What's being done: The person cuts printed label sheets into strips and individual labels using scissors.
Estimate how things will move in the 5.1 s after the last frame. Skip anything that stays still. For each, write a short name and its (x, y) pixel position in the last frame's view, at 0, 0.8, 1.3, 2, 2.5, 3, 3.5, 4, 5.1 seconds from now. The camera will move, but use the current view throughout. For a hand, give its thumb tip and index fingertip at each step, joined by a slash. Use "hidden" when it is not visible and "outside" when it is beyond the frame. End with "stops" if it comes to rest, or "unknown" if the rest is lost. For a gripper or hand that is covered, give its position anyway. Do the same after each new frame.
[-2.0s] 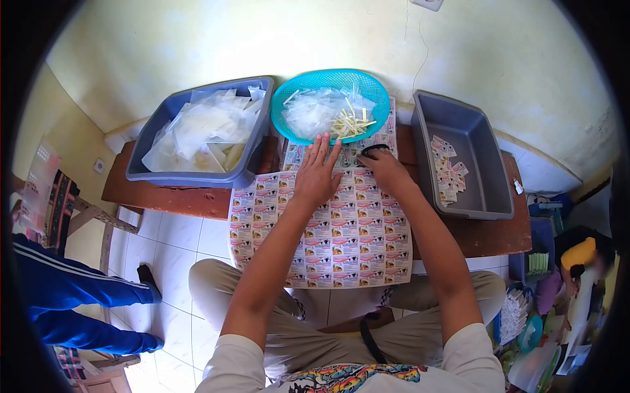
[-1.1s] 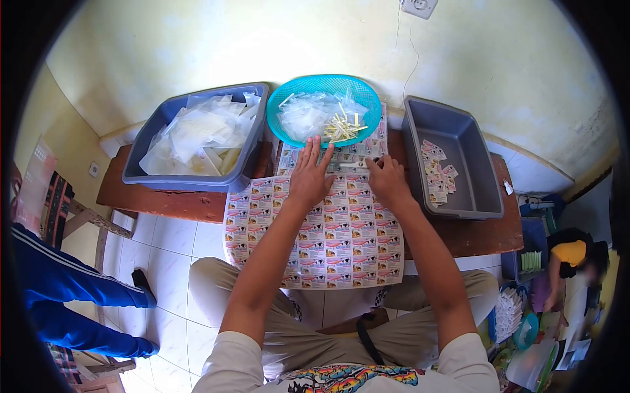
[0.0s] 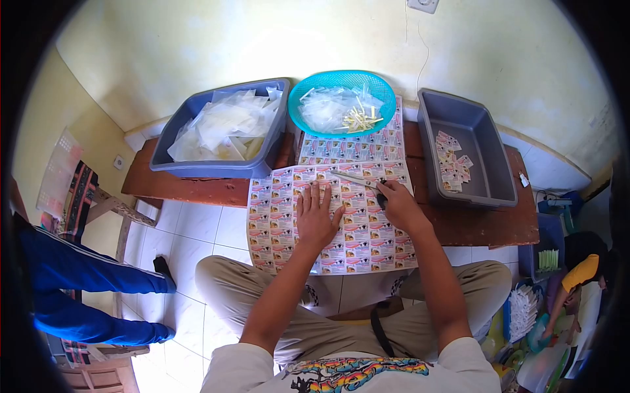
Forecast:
black-handled scissors: (366, 185) (365, 182) (360, 174) (368, 180) (383, 216) (382, 217) (396, 234) (405, 254) (406, 259)
pink printed label sheet: (332, 219) (318, 214) (315, 203) (310, 204) stops
left hand: (342, 208)/(327, 184) (324, 202)/(304, 183) (344, 188)/(328, 170) (346, 186)/(328, 169) (352, 189)/(331, 168) (364, 208)/(349, 186) (378, 227)/(349, 184) (373, 243)/(354, 191) (376, 236)/(356, 193)
right hand: (388, 202)/(377, 185) (383, 200)/(375, 179) (375, 189)/(367, 172) (370, 205)/(373, 182) (377, 232)/(380, 203) (376, 233)/(381, 205) (394, 252)/(394, 224) (406, 275)/(405, 244) (406, 279)/(405, 249)

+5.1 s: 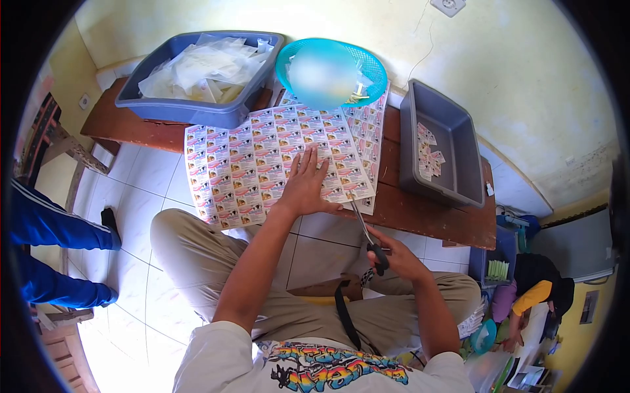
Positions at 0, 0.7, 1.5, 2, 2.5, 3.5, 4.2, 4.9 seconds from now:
black-handled scissors: (367, 235) (358, 224) (356, 221) (355, 222) (355, 224) (353, 228) (353, 223) (350, 209)
left hand: (338, 207)/(324, 159) (343, 210)/(325, 159) (340, 189)/(324, 158) (315, 169)/(320, 156) (314, 160)/(314, 144) stops
right hand: (366, 256)/(366, 225) (354, 240)/(355, 212) (353, 240)/(354, 210) (353, 240)/(355, 211) (350, 243)/(354, 212) (348, 245)/(353, 213) (345, 231)/(352, 203) (346, 225)/(351, 197)

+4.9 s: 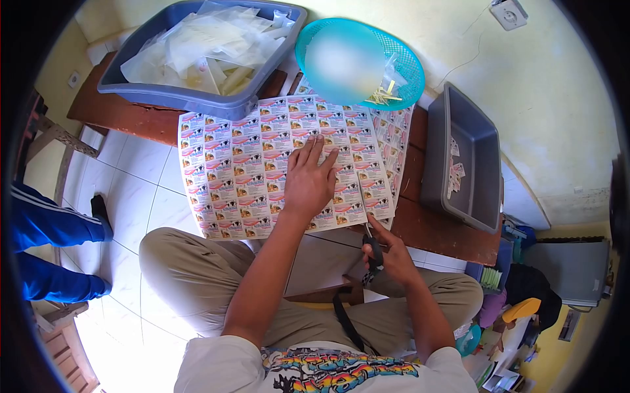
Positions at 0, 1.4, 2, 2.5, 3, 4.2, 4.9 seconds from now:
right hand: (363, 248)/(369, 214) (360, 255)/(368, 220) (358, 247)/(367, 215) (358, 244)/(367, 214) (357, 244)/(366, 213) (359, 244)/(365, 212) (357, 234)/(365, 206)

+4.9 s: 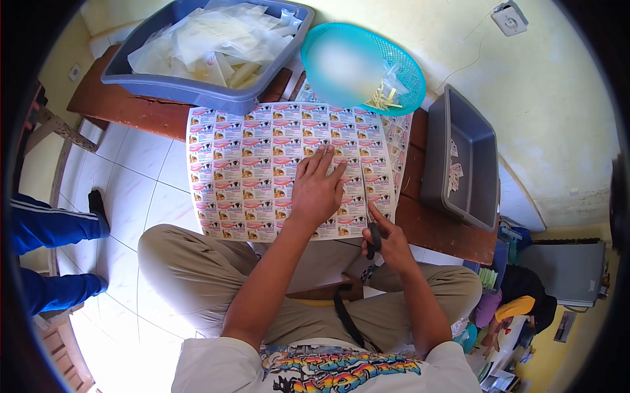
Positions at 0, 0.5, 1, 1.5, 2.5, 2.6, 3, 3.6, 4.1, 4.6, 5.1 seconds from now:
black-handled scissors: (369, 215) (369, 213) (368, 213) (369, 213) (369, 214) (369, 214) (371, 212) (369, 206) (370, 205) (369, 202) (371, 208)
left hand: (341, 179)/(344, 162) (341, 180)/(343, 163) (354, 203)/(345, 162) (352, 202)/(346, 162) unknown

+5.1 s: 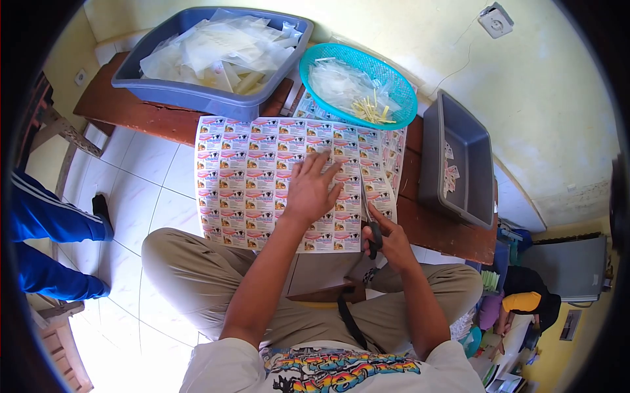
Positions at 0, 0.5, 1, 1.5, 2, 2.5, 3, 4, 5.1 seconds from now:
black-handled scissors: (369, 215) (367, 211) (367, 211) (367, 211) (366, 207) (366, 201) (367, 200) (367, 200) (366, 188)
right hand: (363, 229)/(368, 206) (359, 226)/(366, 202) (359, 225)/(365, 201) (359, 226)/(365, 202) (360, 220)/(366, 197) (360, 214)/(365, 192) (360, 211)/(366, 191) (361, 213)/(366, 191) (360, 199)/(366, 180)

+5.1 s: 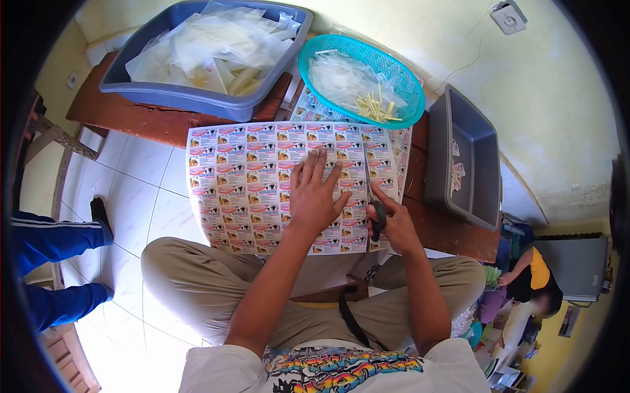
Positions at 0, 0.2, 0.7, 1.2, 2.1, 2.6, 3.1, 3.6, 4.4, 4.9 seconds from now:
left hand: (347, 193)/(340, 162) (347, 192)/(339, 162) (347, 192)/(339, 162) (347, 193)/(339, 163) (346, 195)/(339, 165) (346, 198)/(340, 169) (346, 198)/(340, 168) (346, 198)/(340, 169) (347, 180)/(340, 156) (353, 171)/(347, 144)
right hand: (367, 208)/(371, 185) (366, 206)/(370, 184) (366, 204)/(370, 183) (366, 205)/(371, 184) (368, 207)/(372, 184) (368, 205)/(372, 182) (367, 204)/(371, 183) (367, 200)/(371, 180) (369, 198)/(372, 177) (373, 196)/(375, 176)

